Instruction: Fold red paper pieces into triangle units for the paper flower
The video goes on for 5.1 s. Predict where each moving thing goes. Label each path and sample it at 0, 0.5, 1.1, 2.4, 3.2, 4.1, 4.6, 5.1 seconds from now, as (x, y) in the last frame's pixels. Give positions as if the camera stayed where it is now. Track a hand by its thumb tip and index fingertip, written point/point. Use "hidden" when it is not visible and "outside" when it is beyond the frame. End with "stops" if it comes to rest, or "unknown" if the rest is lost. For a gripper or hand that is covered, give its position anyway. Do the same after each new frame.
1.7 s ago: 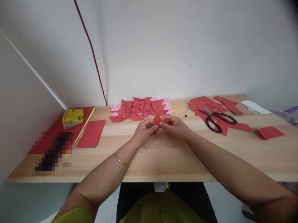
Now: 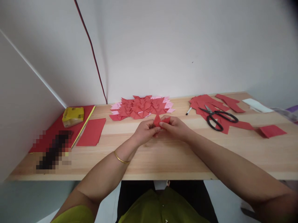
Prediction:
left hand: (163, 128)/(161, 129) (160, 123)/(157, 126) (161, 127)/(160, 126) (159, 123)/(157, 124) (160, 127)/(154, 129) (158, 122)/(155, 123) (161, 126)/(159, 127) (160, 127)/(158, 128)
right hand: (160, 123)/(162, 128) (160, 121)/(159, 127) (160, 123)/(160, 125) (160, 123)/(159, 126) (159, 125)/(158, 125) (161, 123)/(159, 119) (160, 123)/(160, 125) (160, 124)/(159, 124)

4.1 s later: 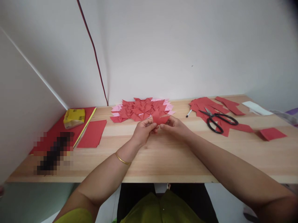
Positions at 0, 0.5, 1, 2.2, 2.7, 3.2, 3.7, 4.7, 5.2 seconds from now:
left hand: (158, 124)/(156, 125) (162, 128)/(159, 129) (161, 130)/(159, 130) (160, 127)/(160, 127) (159, 125)/(159, 127) (159, 125)/(158, 125) (157, 124)/(154, 124) (159, 126)/(157, 128) (160, 126)/(157, 128)
right hand: (161, 126)/(160, 121) (161, 125)/(161, 127) (160, 126)/(159, 126) (161, 128)/(160, 128) (161, 127)/(158, 127) unknown

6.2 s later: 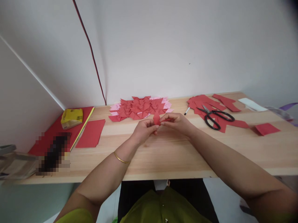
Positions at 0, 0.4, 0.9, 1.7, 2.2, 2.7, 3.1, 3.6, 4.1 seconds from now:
folded red paper piece: (157, 119) (157, 119) (158, 117) (160, 118) (160, 118) (161, 121) (162, 122) (159, 128) (161, 126)
left hand: (160, 127)/(158, 127) (159, 126)/(158, 125) (158, 124)/(157, 126) (158, 124)/(155, 126) (157, 124)/(154, 127) (157, 123)/(154, 126) (158, 122)/(156, 124) (153, 124)/(152, 125) (156, 121)/(154, 126)

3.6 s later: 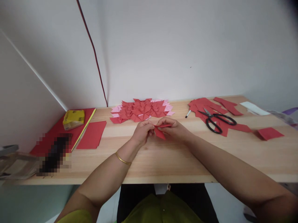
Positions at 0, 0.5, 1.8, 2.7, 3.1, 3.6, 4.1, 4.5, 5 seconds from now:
folded red paper piece: (160, 131) (162, 128) (162, 124) (161, 121) stops
left hand: (154, 127)/(153, 128) (157, 124)/(155, 128) (160, 127)/(158, 127) (158, 124)/(157, 126) (159, 126)/(158, 127) (160, 128)/(156, 128) (161, 128)/(159, 131) (159, 125)/(157, 130) (158, 125)/(157, 130)
right hand: (159, 128)/(158, 126) (161, 127)/(159, 123) (161, 124)/(160, 125) (161, 123)/(162, 121) (161, 125)/(162, 125) (160, 125)/(161, 126) (160, 125)/(159, 127) (159, 122)/(160, 128) (160, 122)/(160, 126)

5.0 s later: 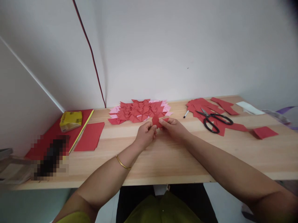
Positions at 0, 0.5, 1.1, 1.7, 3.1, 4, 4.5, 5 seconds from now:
left hand: (157, 126)/(156, 131) (156, 123)/(161, 131) (157, 124)/(156, 127) (159, 127)/(158, 127) (160, 129)/(160, 129) (159, 128)/(156, 131) (156, 126)/(156, 123) (156, 126)/(152, 119)

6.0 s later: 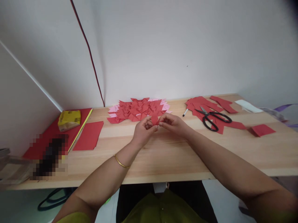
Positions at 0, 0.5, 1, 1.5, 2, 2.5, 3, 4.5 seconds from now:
folded red paper piece: (155, 119) (156, 121) (156, 122) (157, 123) (161, 123) (160, 128) (160, 125) (157, 117)
left hand: (159, 127)/(155, 119) (160, 127)/(158, 125) (159, 127)/(159, 125) (158, 130)/(158, 128) (158, 127)/(156, 126) (157, 127)/(157, 127) (158, 126)/(158, 129) (155, 123)/(153, 124)
right hand: (160, 124)/(161, 124) (159, 124)/(161, 120) (161, 121)/(159, 120) (159, 126)/(157, 126) (158, 125)/(159, 123) (160, 127)/(160, 126) (159, 126)/(158, 126) (163, 116)/(161, 116)

